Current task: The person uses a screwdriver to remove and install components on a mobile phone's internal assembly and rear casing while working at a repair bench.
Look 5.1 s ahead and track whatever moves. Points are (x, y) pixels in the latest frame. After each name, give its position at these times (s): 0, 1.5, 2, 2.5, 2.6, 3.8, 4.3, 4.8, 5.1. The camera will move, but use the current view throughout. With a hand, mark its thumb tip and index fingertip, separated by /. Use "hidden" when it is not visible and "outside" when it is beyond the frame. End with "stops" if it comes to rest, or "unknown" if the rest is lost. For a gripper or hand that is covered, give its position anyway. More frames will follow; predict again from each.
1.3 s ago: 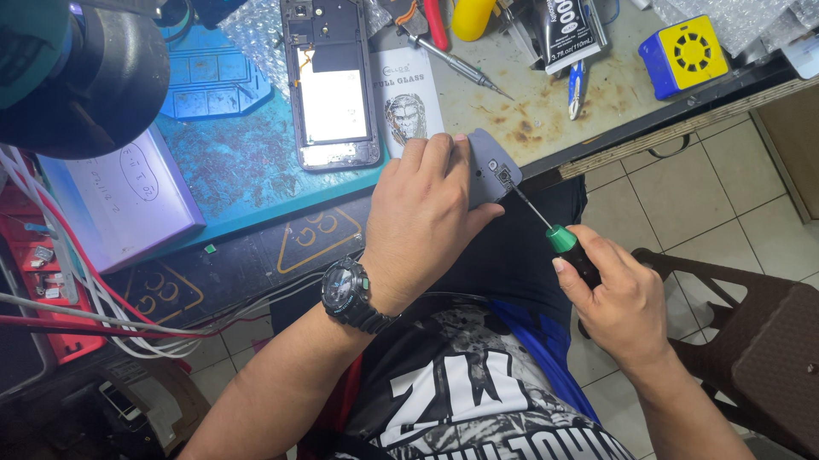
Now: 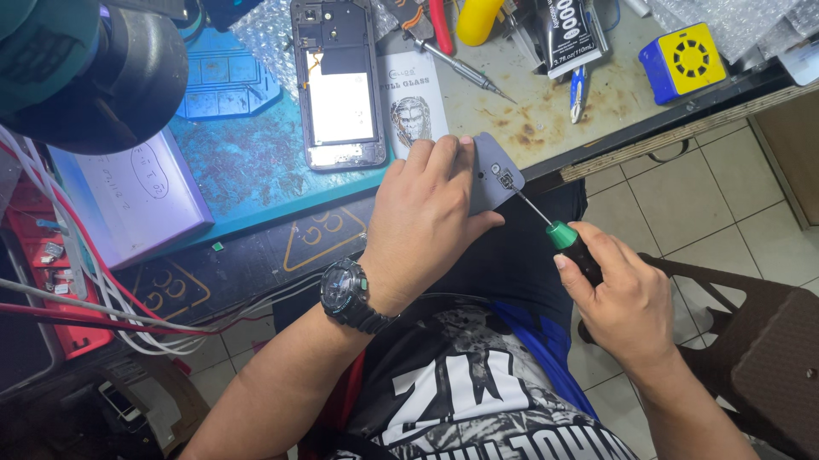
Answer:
green and black screwdriver: (561, 234) (534, 313) (510, 329) (603, 298) (611, 256) (569, 265) (563, 258) (561, 260) (553, 261)
grey-purple phone back cover: (479, 180) (429, 179) (429, 179) (429, 179) (429, 179) (411, 159) (174, 196) (65, 188) (108, 197)
left hand: (496, 227)/(467, 144) (478, 320)/(484, 301) (449, 329)/(441, 329) (383, 287)/(384, 282) (397, 284)/(393, 279) (440, 236)/(442, 211) (214, 254)/(191, 252) (191, 247)/(130, 221) (206, 255)/(181, 243)
right hand: (558, 258)/(576, 225) (552, 338)/(537, 291) (532, 356)/(520, 306) (609, 325)/(608, 280) (619, 296)/(622, 256) (567, 289)/(556, 264) (561, 280)/(553, 255) (559, 281)/(551, 257) (551, 283)/(542, 257)

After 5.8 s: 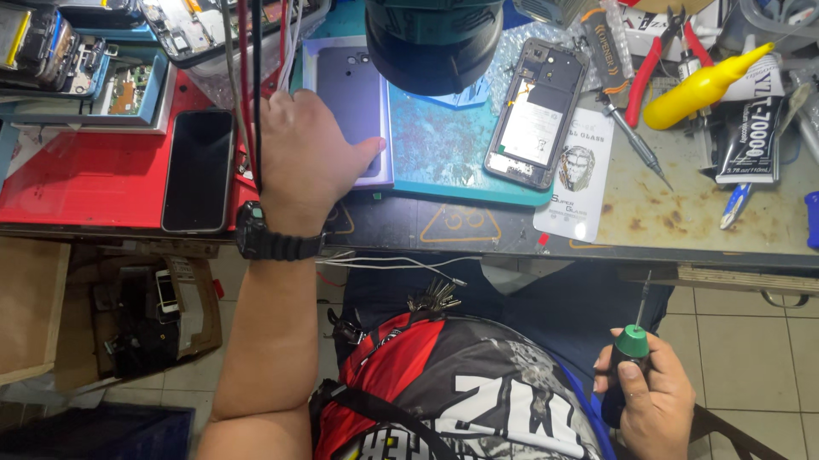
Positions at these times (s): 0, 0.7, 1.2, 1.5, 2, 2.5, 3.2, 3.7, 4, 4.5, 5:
green and black screwdriver: (632, 341) (633, 343) (630, 345) (631, 346) (586, 347) (575, 378) (590, 154) (582, 147) (584, 177) (612, 259) (641, 325)
grey-purple phone back cover: (351, 109) (338, 84) (343, 62) (353, 89) stops
left hand: (382, 145)/(315, 123) (348, 124)/(326, 123) (365, 110)/(323, 60) (403, 153)/(369, 105) (560, 316)/(589, 271) (535, 363)/(530, 357) (553, 194)/(490, 154) (551, 193)/(491, 153) (552, 197)/(490, 154) (528, 242)/(529, 232) (528, 269)/(527, 262)
right hand: (625, 363)/(620, 336) (626, 363)/(621, 335) (623, 365)/(619, 337) (625, 365)/(619, 337) (586, 370)/(587, 335) (577, 411)/(578, 358) (591, 185)/(616, 146) (583, 176)/(604, 137) (584, 206)/(607, 169) (625, 296)/(623, 245) (657, 360)/(653, 312)

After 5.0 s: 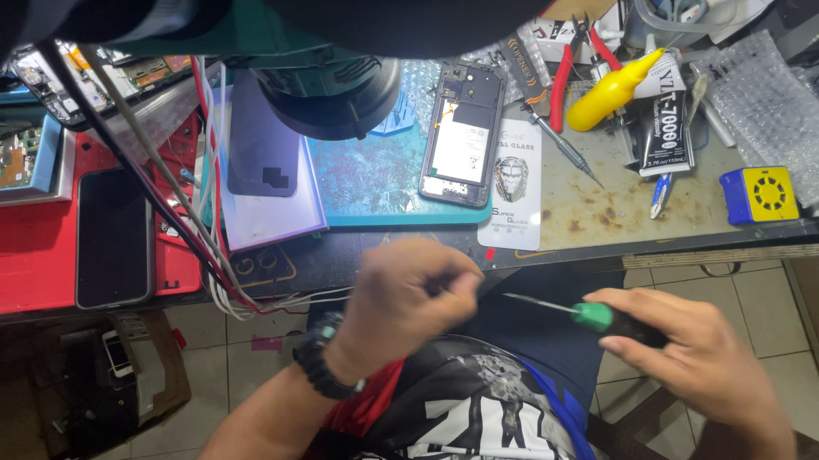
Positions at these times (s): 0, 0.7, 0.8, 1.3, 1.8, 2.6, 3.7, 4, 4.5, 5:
green and black screwdriver: (592, 314) (607, 261) (592, 259) (551, 246) (544, 255) (536, 236) (513, 260) (523, 268) (516, 267) (515, 272)
opened phone with exposed battery: (461, 134) (470, 129) (472, 133) (468, 174) stops
left hand: (470, 286)/(469, 278) (501, 202)/(437, 97) (488, 204)/(429, 102) (454, 255)/(410, 164) (454, 254)/(413, 166) (453, 254)/(421, 169) (456, 262)/(409, 164) (459, 265)/(413, 166) stops
right hand: (611, 347)/(601, 300) (605, 288)/(622, 249) (591, 286)/(608, 245) (559, 276)/(570, 235) (551, 281)/(561, 245) (560, 264)/(551, 217) (522, 289)/(531, 249) (531, 299)/(538, 257) (523, 298)/(533, 259) (524, 303)/(533, 261)

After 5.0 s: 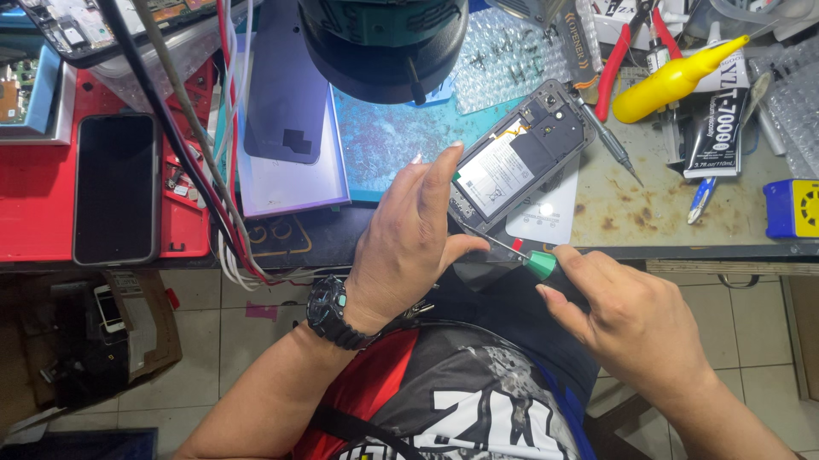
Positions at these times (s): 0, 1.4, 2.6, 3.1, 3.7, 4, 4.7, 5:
green and black screwdriver: (540, 264) (549, 268) (541, 267) (536, 262) (527, 247) (536, 251) (546, 230) (607, 192)
opened phone with exposed battery: (513, 157) (508, 160) (509, 154) (511, 157) (510, 157) (507, 156) (503, 168) (496, 177)
left hand: (487, 251)/(458, 147) (485, 248)/(455, 150) (487, 245)/(457, 146) (488, 248)/(458, 148) (491, 246)/(454, 142) (496, 247)/(447, 138) (485, 239)/(445, 138) (480, 235)/(454, 147)
right hand: (547, 297)/(561, 256) (549, 300)/(571, 259) (541, 301)/(560, 256) (535, 296)/(554, 253) (532, 281)/(552, 245) (540, 281)/(559, 244) (544, 261)/(568, 222) (604, 223)/(627, 185)

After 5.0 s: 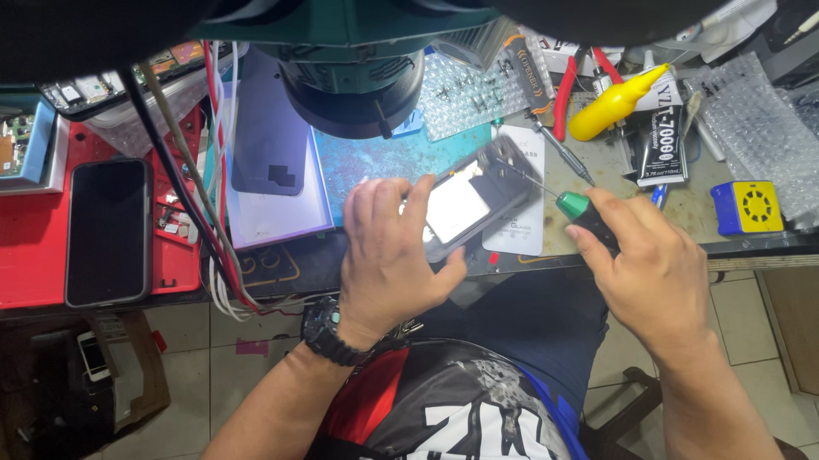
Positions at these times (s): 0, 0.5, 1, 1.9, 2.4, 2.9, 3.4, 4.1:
green and black screwdriver: (572, 204) (588, 206) (590, 205) (583, 198) (596, 217) (589, 218) (602, 233) (603, 258)
left hand: (459, 252)/(428, 173) (472, 250)/(450, 173) (465, 250)/(449, 171) (463, 248)/(444, 170) (497, 245)/(507, 175) (492, 246)/(494, 155) (490, 242)/(486, 149) (489, 244)/(482, 146)
right hand: (572, 233)/(590, 197) (590, 232)/(606, 198) (596, 231)/(612, 199) (587, 224)/(603, 190) (598, 241)/(616, 213) (592, 245)/(609, 213) (606, 259)/(624, 226) (607, 285)/(623, 251)

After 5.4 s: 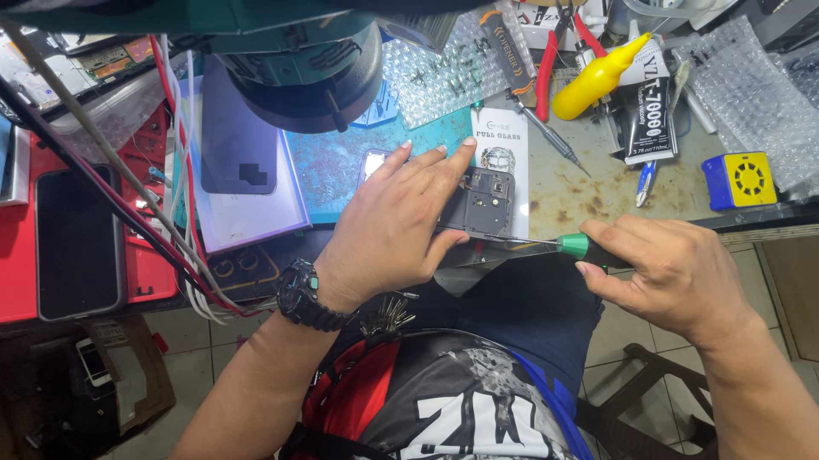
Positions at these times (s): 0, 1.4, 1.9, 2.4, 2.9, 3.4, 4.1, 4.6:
green and black screwdriver: (572, 245) (592, 248) (540, 352) (537, 403) (548, 400) (542, 380) (549, 392) (630, 353)
opened phone with exposed battery: (445, 195) (443, 192) (423, 175) stops
left hand: (466, 239)/(469, 140) (466, 234)/(468, 144) (489, 361)/(475, 358) (475, 417)/(452, 418) (474, 413)/(456, 415) (486, 393)/(472, 395) (468, 407)/(456, 413) (453, 343)/(418, 356)
right hand: (584, 270)/(589, 231) (594, 273)/(598, 236) (559, 385)/(553, 334) (572, 436)/(553, 381) (579, 432)/(564, 376) (566, 413)/(559, 363) (579, 420)/(566, 365) (645, 383)/(651, 332)

